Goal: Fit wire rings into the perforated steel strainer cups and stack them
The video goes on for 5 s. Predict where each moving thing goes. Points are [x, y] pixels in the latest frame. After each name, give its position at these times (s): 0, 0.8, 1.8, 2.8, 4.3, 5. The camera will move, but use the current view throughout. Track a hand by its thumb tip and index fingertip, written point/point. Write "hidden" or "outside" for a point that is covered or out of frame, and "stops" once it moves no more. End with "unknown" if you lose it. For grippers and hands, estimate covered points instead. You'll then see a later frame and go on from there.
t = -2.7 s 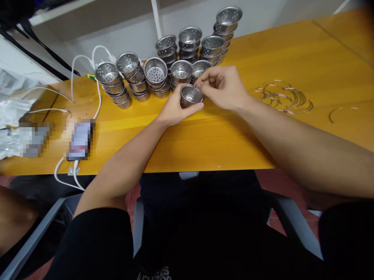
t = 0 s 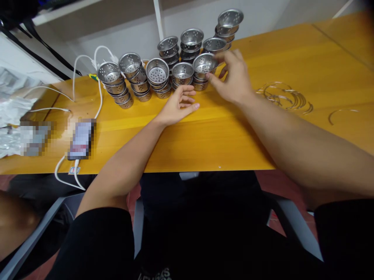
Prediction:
perforated steel strainer cup: hidden hidden [259, 58] [259, 55] [195, 101] [195, 99]
perforated steel strainer cup: [214, 46] [215, 47] [267, 47] [267, 44] [210, 89] [249, 73]
perforated steel strainer cup: hidden hidden [252, 65] [259, 56] stops
perforated steel strainer cup: hidden hidden [247, 74] [256, 61] stops
left hand: [198, 108]/[192, 91] [197, 111]/[192, 95] [196, 110]/[194, 95] [196, 111]/[193, 95] [202, 117]/[199, 96] [200, 113]/[195, 92]
right hand: [202, 76]/[210, 63] [225, 63]/[219, 44] [251, 66]/[273, 49] [248, 72]/[268, 36] [202, 106]/[198, 83] [233, 85]/[241, 67]

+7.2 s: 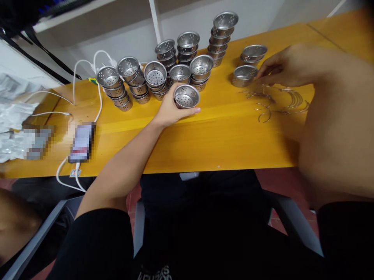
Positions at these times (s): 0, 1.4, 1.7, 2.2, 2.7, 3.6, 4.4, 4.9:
thin wire ring: [252, 84] [209, 77] [209, 82] [208, 82] [198, 92] [194, 99] [191, 98] [189, 95]
right hand: [263, 82]/[259, 81] [198, 84]/[209, 82] [191, 91]/[204, 89] [191, 91]/[204, 89] [187, 93]/[201, 93] [197, 104]/[202, 97] [189, 106]/[200, 97] [195, 102]/[196, 100]

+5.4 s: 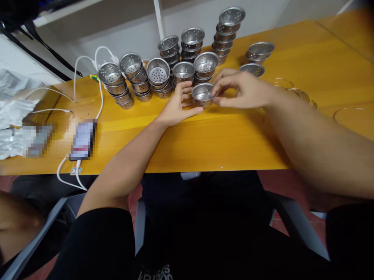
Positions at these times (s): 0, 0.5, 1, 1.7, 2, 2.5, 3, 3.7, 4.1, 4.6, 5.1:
perforated steel strainer cup: [203, 95] [205, 93] [204, 87] [207, 86] stops
perforated steel strainer cup: [252, 71] [252, 71] [252, 71] [244, 72] [219, 75] [192, 95] [192, 96] [191, 94] [190, 94] [193, 95] [194, 96]
thin wire ring: hidden hidden hidden hidden hidden hidden [246, 94] [254, 82] [227, 68] [203, 84] [199, 90]
left hand: [200, 111]/[193, 86] [196, 108]/[194, 97] [195, 109]/[194, 99] [196, 109]/[194, 99] [199, 108]/[193, 88] [200, 106]/[191, 85] [200, 108]/[192, 86] [196, 109]/[190, 83] [197, 111]/[190, 84] [198, 111]/[193, 85] [205, 111]/[194, 87]
right hand: [209, 106]/[212, 100] [202, 106]/[211, 98] [200, 99]/[207, 93] [245, 80]/[246, 79] [219, 86]/[229, 82] [241, 84]/[240, 81] [253, 94]/[257, 95] [255, 79]/[245, 74] [226, 74]/[223, 73] [197, 89]/[202, 90] [191, 92]/[196, 90]

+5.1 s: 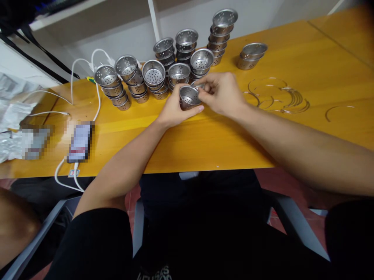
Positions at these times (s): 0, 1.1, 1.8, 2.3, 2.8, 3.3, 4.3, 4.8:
perforated steel strainer cup: [189, 97] [188, 98] [187, 95] [187, 94] [198, 77] [201, 80] stops
perforated steel strainer cup: [253, 51] [253, 51] [253, 51] [253, 51] [253, 51] [253, 51] [253, 51] [251, 58]
perforated steel strainer cup: [247, 63] [247, 63] [247, 63] [247, 63] [247, 63] [247, 63] [247, 63] [242, 70]
thin wire ring: [195, 91] [190, 98] [188, 94] [187, 93] hidden hidden hidden hidden
left hand: [201, 112]/[190, 88] [198, 111]/[192, 89] [195, 109]/[190, 83] [194, 109]/[188, 83] [197, 105]/[187, 81] [193, 106]/[187, 85] [195, 107]/[189, 92] [193, 107]/[189, 92]
right hand: [186, 93]/[192, 91] [192, 103]/[197, 97] [194, 108]/[190, 101] [193, 109]/[192, 100] [200, 96]/[205, 87] [197, 93]/[202, 87] [251, 67]/[257, 54] [245, 70]/[255, 66]

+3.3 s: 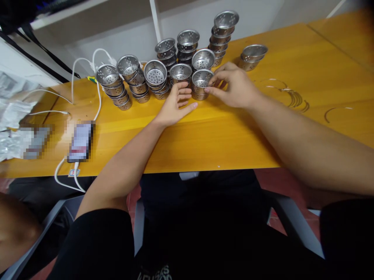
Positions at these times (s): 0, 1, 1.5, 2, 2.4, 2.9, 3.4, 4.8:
perforated steel strainer cup: [254, 52] [254, 53] [251, 59] [248, 61] [249, 63] [250, 62] [261, 40] [191, 92]
perforated steel strainer cup: [249, 64] [249, 64] [244, 71] [240, 72] [240, 75] [241, 75] [244, 69] [244, 69]
left hand: [194, 106]/[188, 85] [196, 108]/[190, 92] [194, 107]/[190, 92] [195, 107]/[191, 93] [195, 108]/[191, 94] [194, 108]/[191, 94] [193, 108]/[191, 91] [195, 108]/[187, 84]
right hand: [198, 93]/[203, 88] [252, 68]/[257, 56] [246, 71]/[256, 67] [238, 71]/[250, 68] [237, 75]/[250, 56] [235, 76]/[253, 55] [239, 61]/[256, 29] [249, 99]/[258, 95]

